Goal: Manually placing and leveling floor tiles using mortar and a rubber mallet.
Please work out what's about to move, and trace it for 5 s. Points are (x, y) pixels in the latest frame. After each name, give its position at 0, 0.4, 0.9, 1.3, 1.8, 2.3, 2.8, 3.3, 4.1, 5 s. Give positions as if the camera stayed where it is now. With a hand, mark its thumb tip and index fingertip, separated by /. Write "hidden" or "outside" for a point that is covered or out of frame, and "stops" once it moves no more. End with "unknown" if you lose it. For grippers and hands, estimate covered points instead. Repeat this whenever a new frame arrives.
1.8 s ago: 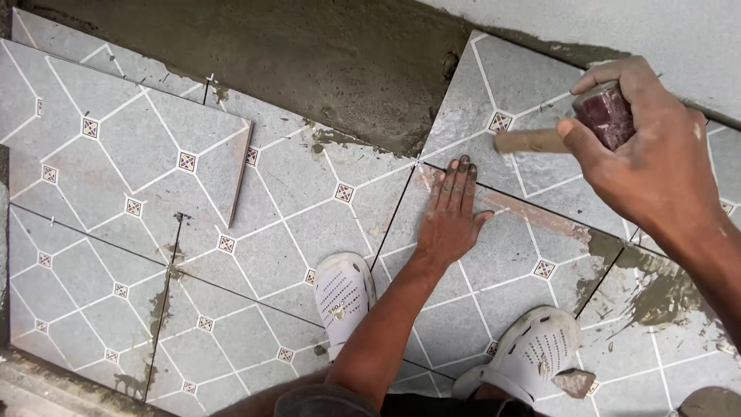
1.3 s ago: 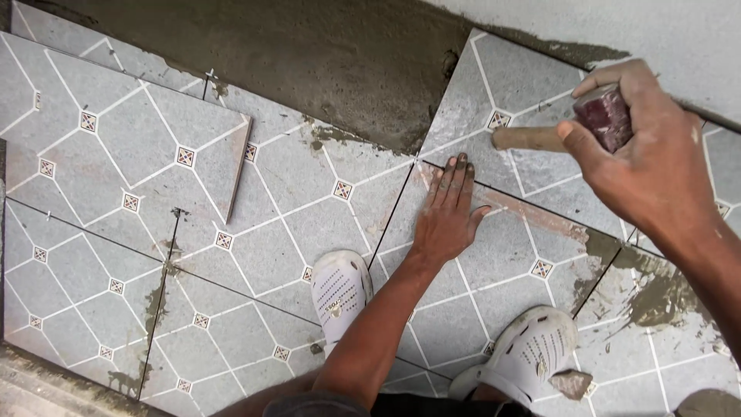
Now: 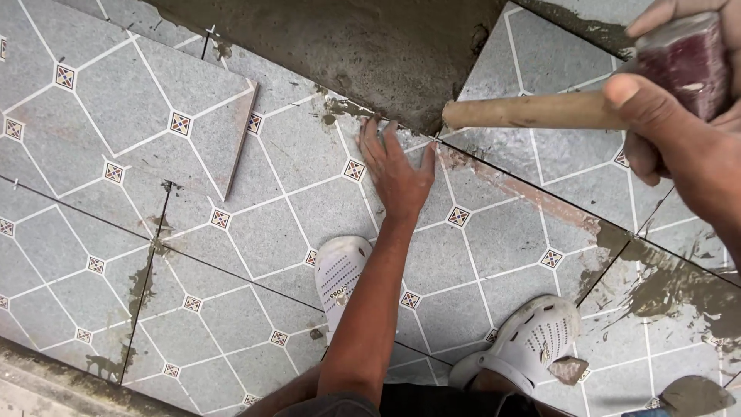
hammer with dark red head and wooden handle: (608, 102) (576, 116) (631, 154) (705, 129) (664, 130) (681, 160) outside outside (642, 115) (626, 108)
left hand: (432, 147)/(399, 124) (434, 142)/(366, 112) (438, 143)/(396, 95) (486, 185)/(481, 140) (489, 200)/(484, 157) (495, 202)/(495, 160) (536, 233)/(537, 185) (545, 243)/(549, 191) (516, 230)/(514, 182) (518, 231)/(520, 184)
right hand: (606, 87)/(636, 38) (578, 105)/(604, 63) (628, 152)/(657, 100) (719, 115)/outside (678, 124)/(716, 79) (691, 155)/(718, 122) outside outside (644, 100)/(680, 89) (626, 102)/(665, 63)

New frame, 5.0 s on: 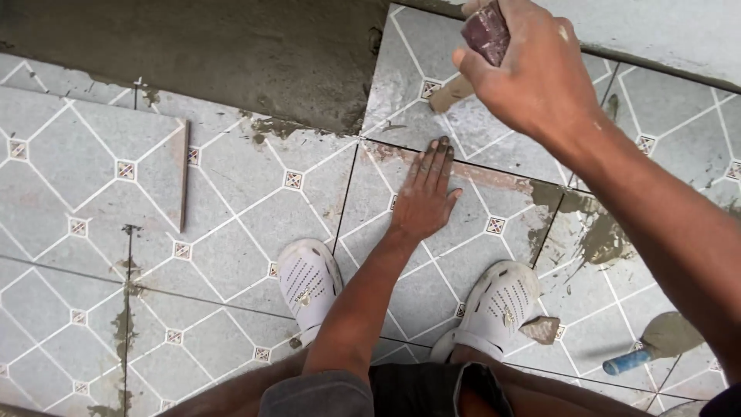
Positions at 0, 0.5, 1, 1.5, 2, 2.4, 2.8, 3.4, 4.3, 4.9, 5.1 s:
hammer with dark red head and wooden handle: (469, 64) (491, 69) (536, 75) (555, 101) (592, 126) (592, 125) (550, 113) (436, 75) (506, 95) (617, 115) (626, 129)
left hand: (462, 193)/(448, 152) (464, 194)/(452, 154) (463, 191)/(451, 152) (460, 190)/(449, 151) (459, 190)/(447, 152) (460, 190)/(449, 152) (456, 190)/(445, 152) (445, 189)/(434, 151) (451, 183)/(441, 148) stops
right hand: (465, 60)/(481, 20) (480, 70)/(499, 31) (524, 72)/(548, 39) (553, 105)/(571, 62) (593, 118)/(612, 81) (596, 130)/(613, 92) (548, 116)/(558, 78) (433, 72)/(439, 30) (507, 100)/(517, 59) (618, 114)/(634, 74) (624, 127)/(639, 88)

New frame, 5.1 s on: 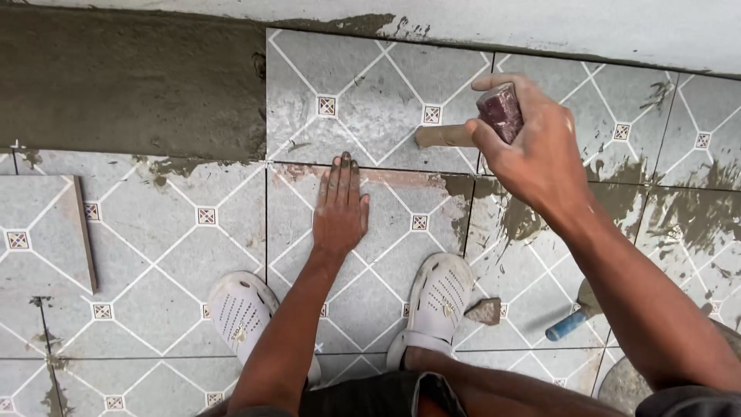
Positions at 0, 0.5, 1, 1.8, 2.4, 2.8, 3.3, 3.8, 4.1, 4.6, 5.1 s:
hammer with dark red head and wooden handle: (477, 124) (434, 125) (337, 101) (366, 101) (517, 95) (490, 84) (549, 91) (465, 105) (462, 109) (342, 174) (334, 158)
left hand: (365, 193)/(350, 162) (360, 195)/(347, 163) (354, 194)/(338, 164) (350, 197)/(335, 165) (413, 178)/(397, 134) (423, 186)/(410, 144) (470, 202)/(459, 162) (410, 189)/(392, 151) (412, 191)/(396, 153) (343, 204)/(330, 176) (329, 197)/(311, 170)
right hand: (473, 123)/(479, 85) (434, 133)/(437, 97) (327, 104)/(329, 63) (362, 106)/(370, 73) (516, 92)/(530, 58) (483, 83)/(499, 49) (541, 80)/(569, 60) (458, 105)/(471, 67) (452, 113)/(463, 76) (329, 177)/(332, 126) (320, 166)/(324, 125)

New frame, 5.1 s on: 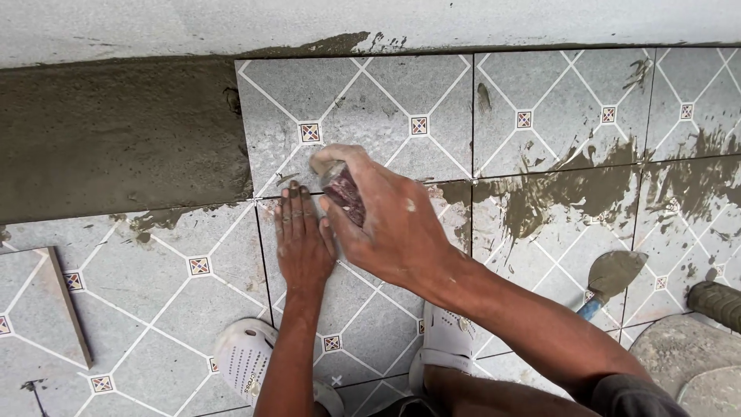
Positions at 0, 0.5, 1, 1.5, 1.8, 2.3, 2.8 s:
hammer with dark red head and wooden handle: (339, 191) (314, 187) (350, 162) (442, 147) (514, 163) (492, 130) (483, 120)
left hand: (326, 218)/(303, 192) (328, 218)/(294, 191) (302, 218)/(270, 195) (399, 214)/(376, 178) (416, 222)/(396, 182) (423, 207)/(405, 165) (425, 208)/(403, 168)
right hand: (324, 202)/(323, 155) (306, 200)/(302, 148) (328, 172)/(331, 131) (427, 148)/(445, 104) (506, 150)/(546, 118) (494, 122)/(515, 90) (481, 112)/(505, 78)

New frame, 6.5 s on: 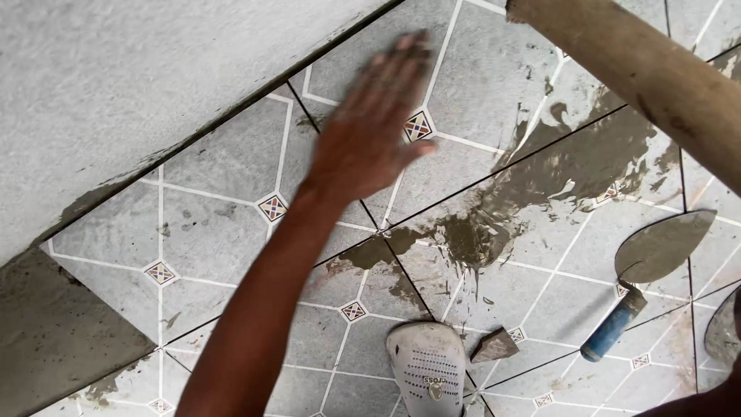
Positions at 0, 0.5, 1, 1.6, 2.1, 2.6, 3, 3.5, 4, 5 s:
hammer with dark red head and wooden handle: hidden hidden (695, 103) (636, 119) (632, 152) (622, 229) (634, 323) (367, 338) outside outside
left hand: (441, 144)/(421, 57) (428, 189)/(391, 108) (430, 135)/(405, 35) (450, 302)/(451, 218) (436, 320)/(408, 226) (402, 265)/(361, 195) (348, 171)/(293, 93) (214, 319)/(152, 294) (209, 334)/(158, 311) (469, 388)/(482, 339)

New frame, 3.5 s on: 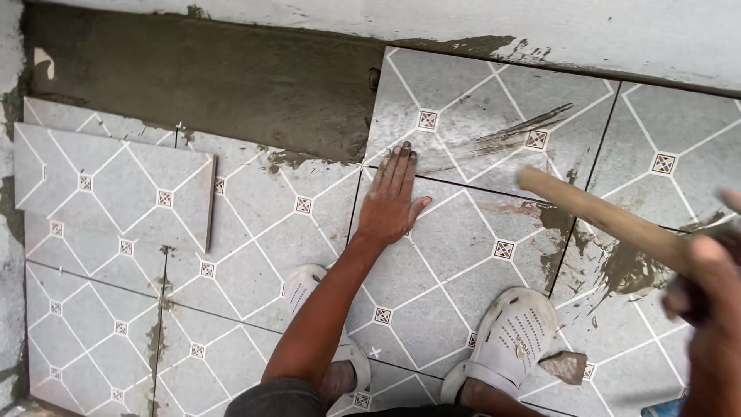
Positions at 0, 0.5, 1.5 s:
hammer with dark red head and wooden handle: (643, 235) (453, 176) outside
left hand: (432, 198)/(413, 154) (411, 206)/(388, 168) (597, 355)/(633, 321)
right hand: (699, 266)/(687, 264) (446, 179)/(468, 137) outside

